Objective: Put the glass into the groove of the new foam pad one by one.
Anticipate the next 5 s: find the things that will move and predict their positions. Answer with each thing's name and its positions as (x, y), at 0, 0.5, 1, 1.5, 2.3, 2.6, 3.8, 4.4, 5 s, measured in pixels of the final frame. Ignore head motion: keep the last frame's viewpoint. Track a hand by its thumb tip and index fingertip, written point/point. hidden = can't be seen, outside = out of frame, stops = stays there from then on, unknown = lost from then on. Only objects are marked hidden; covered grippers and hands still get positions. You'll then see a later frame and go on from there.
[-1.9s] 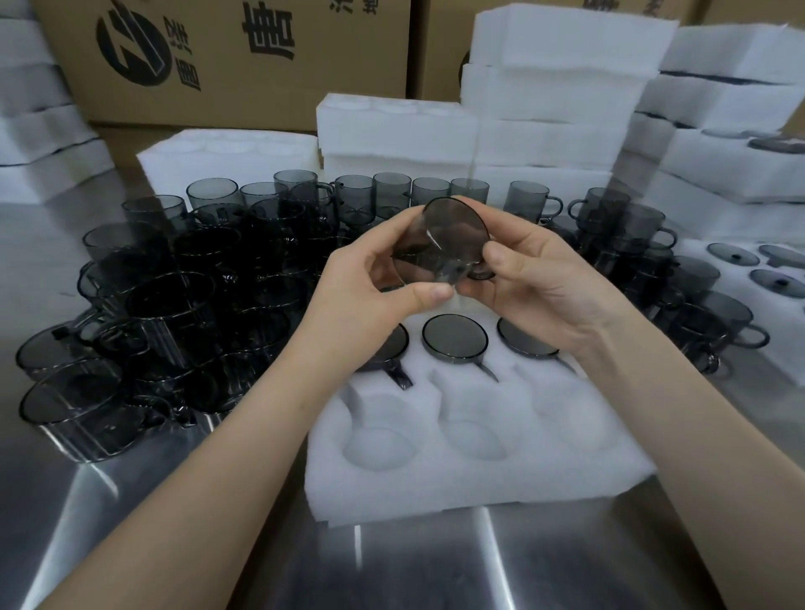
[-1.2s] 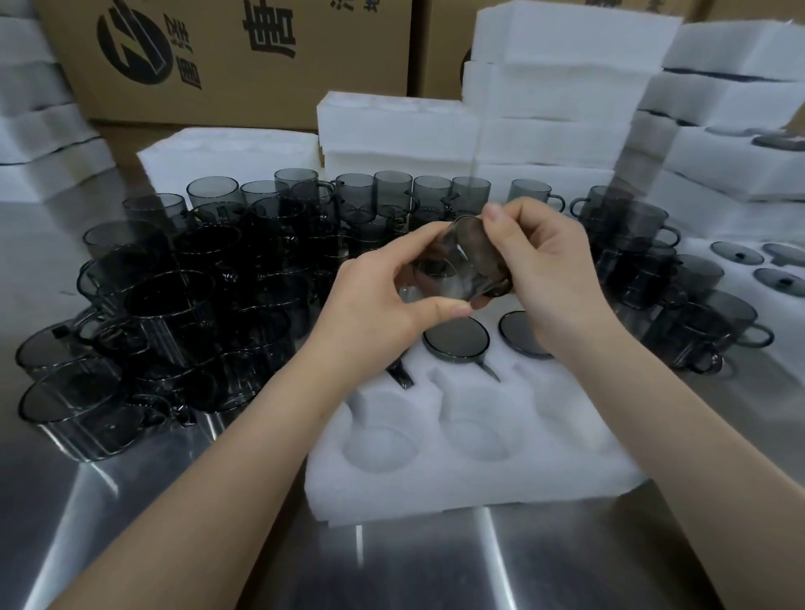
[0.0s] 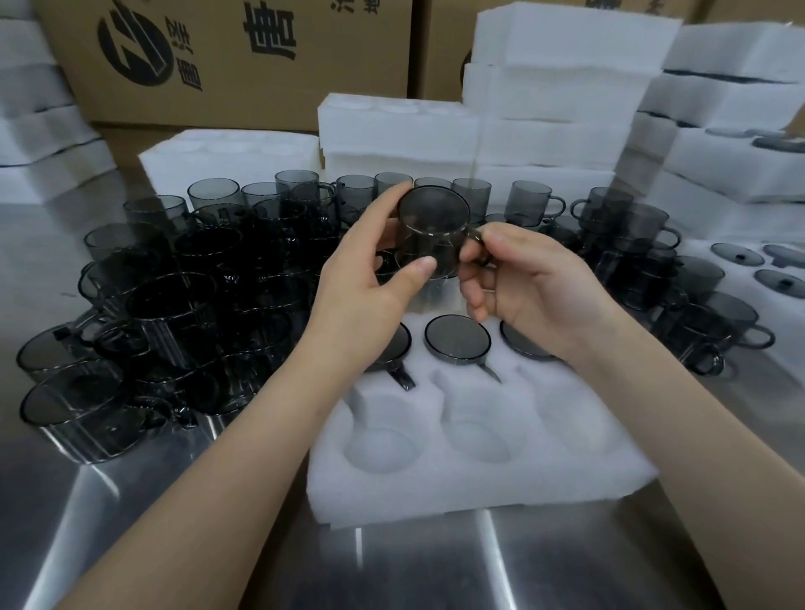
smoky gray glass cup with handle: (434, 231) (435, 238) (439, 247) (425, 255) (440, 236) (457, 257) (450, 282) (437, 255) (435, 258)
left hand: (427, 263)/(414, 187) (420, 235)/(426, 215) (438, 264)/(437, 203) (459, 281)/(431, 194) (464, 264)/(431, 202) (470, 301)/(430, 186) (469, 328)/(468, 235) (460, 304)/(442, 223) (453, 309)/(441, 230)
right hand: (477, 235)/(462, 259) (476, 225)/(453, 226) (478, 204)/(483, 276) (460, 247)/(468, 240) (480, 225)/(448, 211) (468, 260)/(470, 226) (468, 242)/(467, 246) (470, 260)/(443, 223) (468, 263)/(444, 224)

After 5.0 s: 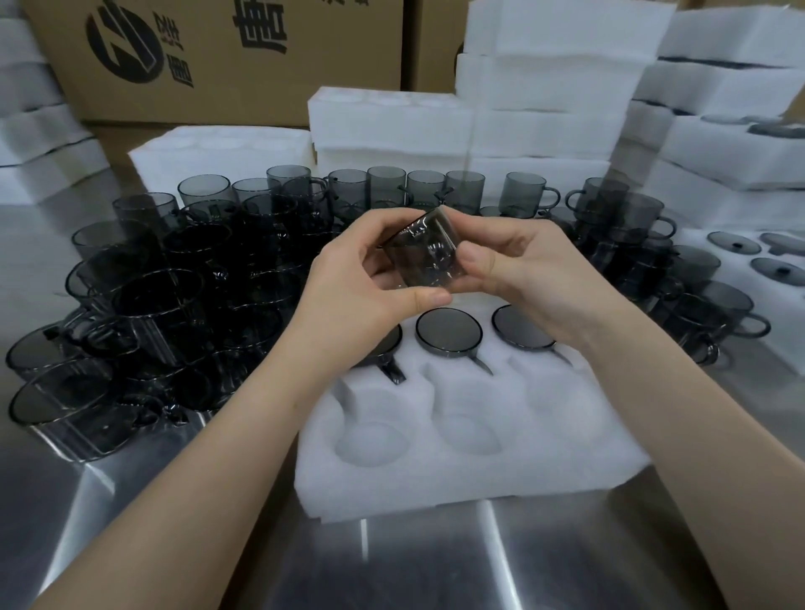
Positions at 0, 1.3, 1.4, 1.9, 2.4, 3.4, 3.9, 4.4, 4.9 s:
smoky gray glass cup with handle: (424, 250) (457, 245) (456, 243) (464, 254) (454, 254) (437, 256) (425, 242) (430, 299) (361, 410)
left hand: (443, 302)/(429, 222) (454, 296)/(449, 194) (469, 303)/(449, 197) (468, 305)/(461, 203) (480, 300)/(438, 180) (483, 295)/(430, 205) (464, 258)/(419, 197) (360, 221)/(389, 244) (358, 248)/(382, 273)
right hand: (457, 255)/(433, 216) (480, 185)/(414, 208) (480, 185)/(422, 223) (474, 191)/(425, 216) (462, 197)/(414, 212) (451, 235)/(462, 228) (477, 191)/(431, 206) (432, 259)/(401, 231) (295, 399)/(331, 361)

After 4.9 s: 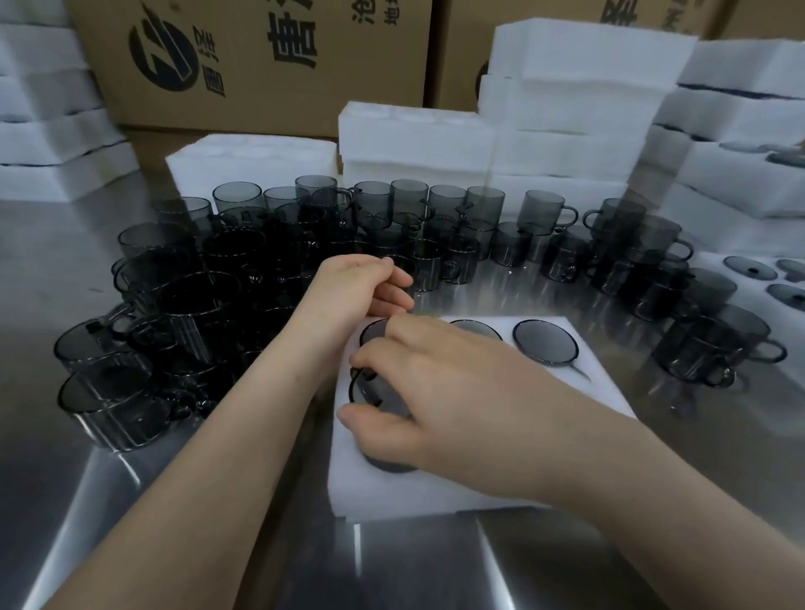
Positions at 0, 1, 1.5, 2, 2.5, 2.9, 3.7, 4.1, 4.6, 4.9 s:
smoky gray glass cup with handle: (387, 415) (397, 428) stops
smoky gray glass cup with handle: hidden (402, 279) (422, 283) (433, 259) (454, 277) (453, 267) (456, 285) (436, 243) (449, 274) (458, 271)
left hand: (386, 258)/(408, 284) (356, 257)/(379, 280) (395, 268)/(395, 263) (457, 290)/(426, 241) (458, 311)/(445, 232) (471, 306)/(455, 234) (490, 318)/(456, 254) (473, 274)/(424, 224) (458, 317)/(455, 235) (473, 317)/(468, 233)
right hand: (334, 400)/(361, 366) (422, 258)/(401, 249) (427, 272)/(432, 273) (434, 283)/(447, 221) (433, 276)/(471, 248) (476, 228)/(477, 244) (452, 238)/(468, 255) (473, 231)/(428, 227) (450, 281)/(472, 242) (479, 225)/(479, 239)

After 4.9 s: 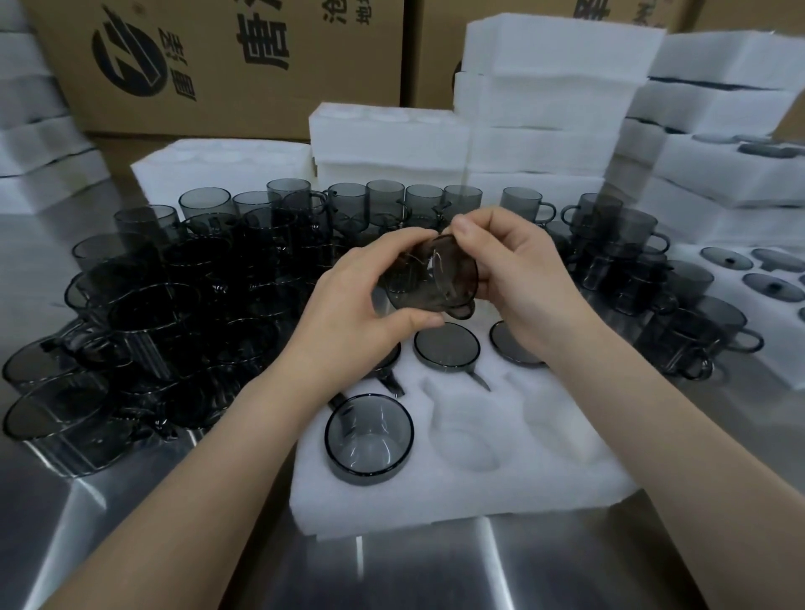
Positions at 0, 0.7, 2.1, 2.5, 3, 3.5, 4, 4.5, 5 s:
smoky gray glass cup with handle: (429, 273) (426, 274) (399, 246) (405, 247) (419, 264) (432, 271) (429, 265) (446, 272) (432, 263)
left hand: (446, 320)/(437, 234) (448, 315)/(431, 234) (413, 254)/(396, 248) (426, 285)/(402, 229) (415, 267)/(411, 217) (453, 308)/(437, 230) (450, 307)/(423, 225) (455, 318)/(433, 241) (452, 309)/(428, 206)
right hand: (448, 225)/(448, 239) (434, 234)/(447, 246) (453, 219)/(446, 269) (439, 220)/(451, 291) (441, 231)/(413, 223) (432, 226)/(411, 218) (439, 221)/(413, 192) (463, 213)/(422, 232) (445, 219)/(404, 242)

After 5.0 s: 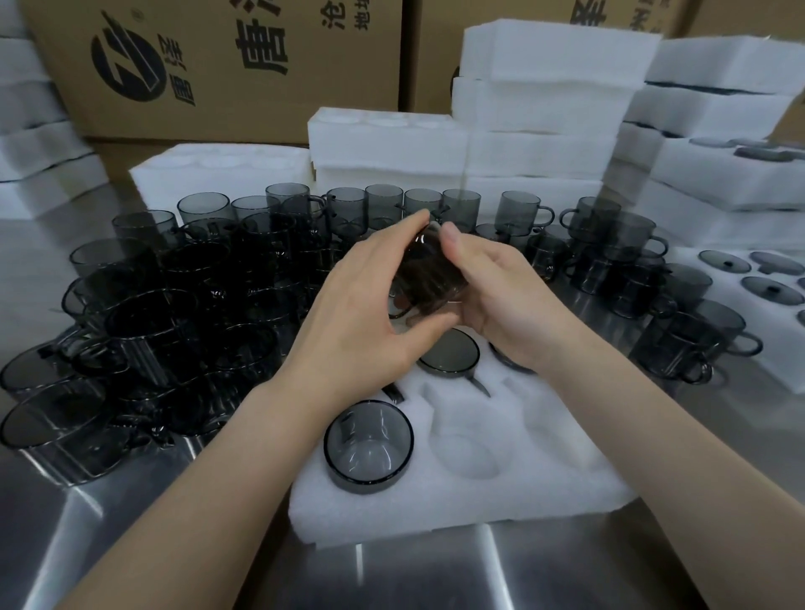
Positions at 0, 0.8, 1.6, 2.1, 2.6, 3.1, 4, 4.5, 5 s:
smoky gray glass cup with handle: (430, 268) (437, 265) (444, 266) (440, 268) (410, 288) (412, 278) (390, 265) (400, 272) (405, 244)
left hand: (450, 314)/(426, 212) (457, 318)/(428, 203) (451, 320)/(436, 210) (441, 322)/(434, 218) (412, 308)/(414, 211) (442, 312)/(425, 227) (428, 290)/(406, 223) (440, 295)/(395, 201) (414, 286)/(392, 219)
right hand: (444, 225)/(403, 247) (452, 220)/(402, 240) (455, 223)/(413, 245) (457, 219)/(448, 239) (427, 274)/(410, 242) (445, 268)/(413, 235) (417, 290)/(395, 235) (431, 263)/(399, 234) (447, 249)/(402, 238)

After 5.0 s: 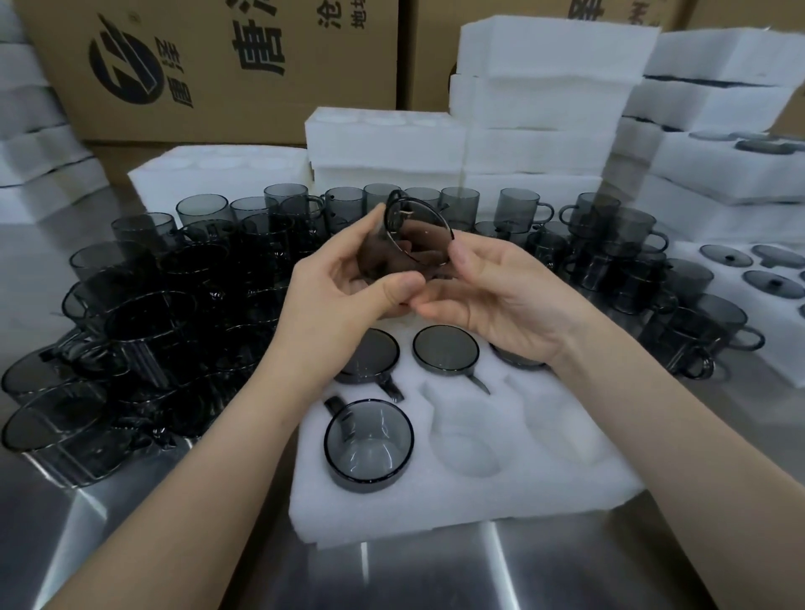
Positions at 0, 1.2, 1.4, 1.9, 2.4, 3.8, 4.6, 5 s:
smoky gray glass cup with handle: (404, 243) (467, 263) (458, 390) (465, 410) (470, 432) stops
smoky gray glass cup with handle: hidden (401, 267) (401, 267) (401, 267) (401, 267) (408, 283) (426, 286) (409, 264)
left hand: (413, 285)/(390, 218) (399, 244)/(410, 236) (408, 292)/(409, 312) (407, 294)/(400, 322) (404, 293)/(402, 321) (431, 311)/(411, 255) (447, 330)/(441, 252) (430, 293)/(424, 231)
right hand: (446, 247)/(400, 237) (460, 228)/(442, 198) (425, 364)/(408, 346) (413, 414)/(422, 387) (430, 289)/(437, 320) (409, 311)/(408, 248) (436, 237)/(445, 253) (442, 275)/(416, 233)

